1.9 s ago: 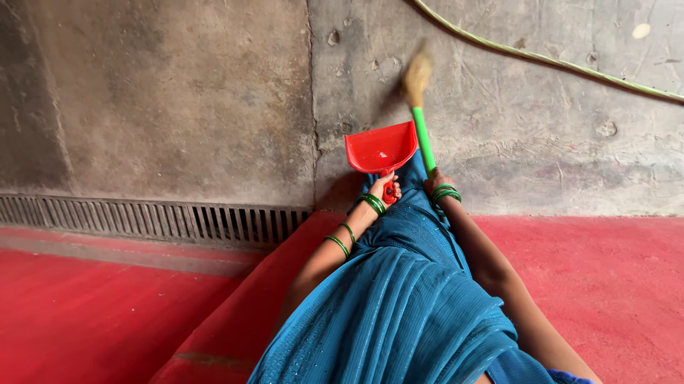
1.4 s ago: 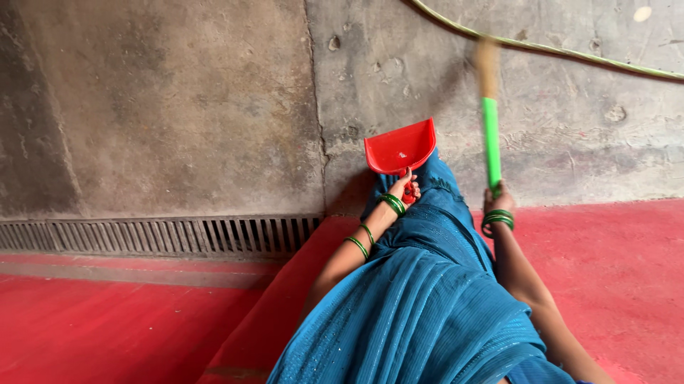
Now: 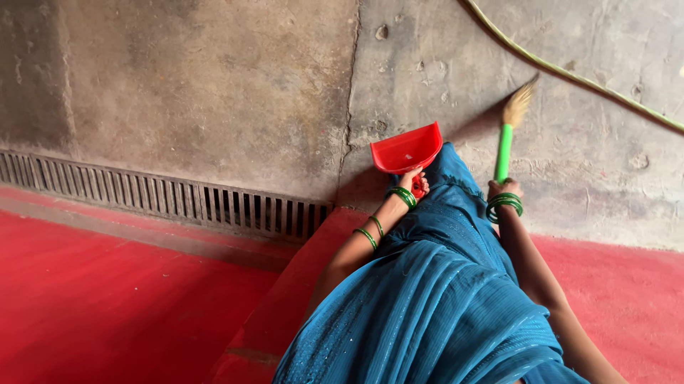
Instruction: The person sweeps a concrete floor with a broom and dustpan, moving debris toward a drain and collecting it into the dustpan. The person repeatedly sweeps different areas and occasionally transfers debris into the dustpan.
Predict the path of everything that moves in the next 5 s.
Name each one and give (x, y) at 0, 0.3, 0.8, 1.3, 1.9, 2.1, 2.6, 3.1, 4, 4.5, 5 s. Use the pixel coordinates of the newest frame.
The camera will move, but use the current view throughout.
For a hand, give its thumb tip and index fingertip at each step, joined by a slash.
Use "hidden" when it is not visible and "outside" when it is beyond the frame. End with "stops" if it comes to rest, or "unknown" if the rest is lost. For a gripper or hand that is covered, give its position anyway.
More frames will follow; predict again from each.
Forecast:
red plastic dustpan: (407, 150) (387, 150) (389, 138) (392, 105) (424, 35) (437, 21) outside outside outside outside outside
straw broom with green handle: (508, 128) (432, 110) (402, 90) (480, 49) outside outside outside outside outside outside outside
left hand: (424, 161)/(425, 170) (404, 157)/(406, 167) (406, 143)/(409, 153) (412, 109)/(416, 119) (452, 45)/(452, 57) (460, 37)/(460, 47) outside outside outside outside outside
right hand: (490, 180)/(501, 178) (442, 173)/(449, 160) (447, 160)/(454, 139) (489, 105)/(492, 99) (503, 56)/(511, 41) (510, 44)/(517, 33) (481, 6)/outside outside outside outside outside

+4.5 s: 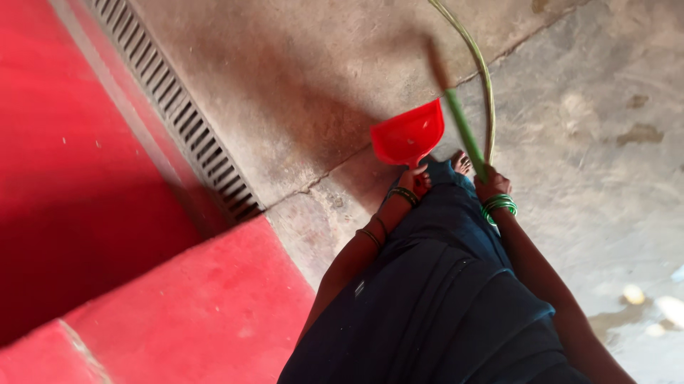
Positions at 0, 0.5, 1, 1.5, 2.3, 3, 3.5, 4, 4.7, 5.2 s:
red plastic dustpan: (408, 135) (393, 146) (398, 91) (347, 76) (319, 47) (371, 116) (408, 113) (453, 117) (443, 90) (438, 39)
straw broom with green handle: (453, 103) (416, 118) (407, 50) (376, 65) outside (331, 121) (412, 82) (364, 116) (394, 99) (345, 93)
left hand: (430, 160)/(425, 164) (413, 155)/(417, 165) (416, 95)/(421, 104) (369, 67)/(374, 76) (334, 37)/(344, 36) (371, 88)/(378, 81) (402, 94)/(406, 81) (443, 109)/(441, 91) (436, 81)/(432, 64) (429, 33)/(424, 17)
right hand: (472, 173)/(482, 158) (451, 165)/(451, 144) (450, 104)/(462, 88) (411, 90)/(413, 77) outside (372, 33)/(352, 46) (395, 25)/(384, 23) (391, 42)/(383, 57) (380, 36)/(384, 46) (359, 11)/(361, 25)

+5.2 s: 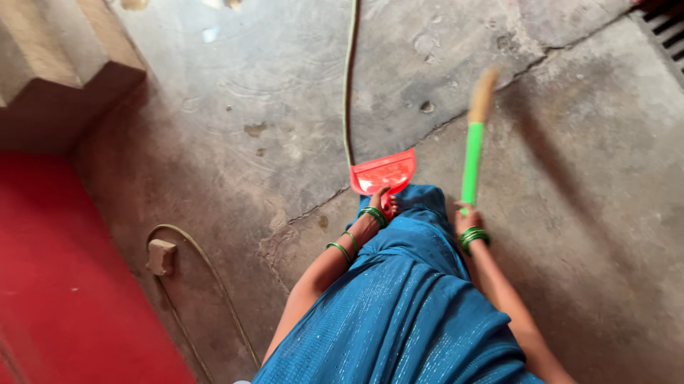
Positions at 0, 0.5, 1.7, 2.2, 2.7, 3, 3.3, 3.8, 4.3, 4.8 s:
red plastic dustpan: (384, 174) (397, 183) (421, 220) (466, 214) (454, 224) (465, 219) (494, 206) (503, 214) (509, 221) (487, 231)
straw broom with green handle: (474, 132) (424, 186) (490, 211) (504, 181) (534, 181) (604, 181) (543, 188) (566, 239) (558, 203) (503, 217)
left hand: (391, 179)/(396, 192) (405, 194)/(408, 207) (432, 231)/(431, 241) (475, 229)/(475, 239) (466, 234)/(465, 244) (474, 232)/(473, 242) (498, 227)/(501, 235) (508, 230)/(510, 239) (512, 237)/(513, 247) (489, 249)/(490, 258)
right hand: (455, 206)/(454, 195) (448, 227)/(453, 228) (505, 283)/(503, 271) (518, 259)/(518, 256) (545, 240)/(542, 232) (577, 235)/(578, 226) (541, 271)/(544, 264) (592, 307)/(607, 315) (556, 288)/(563, 296) (529, 278)/(523, 267)

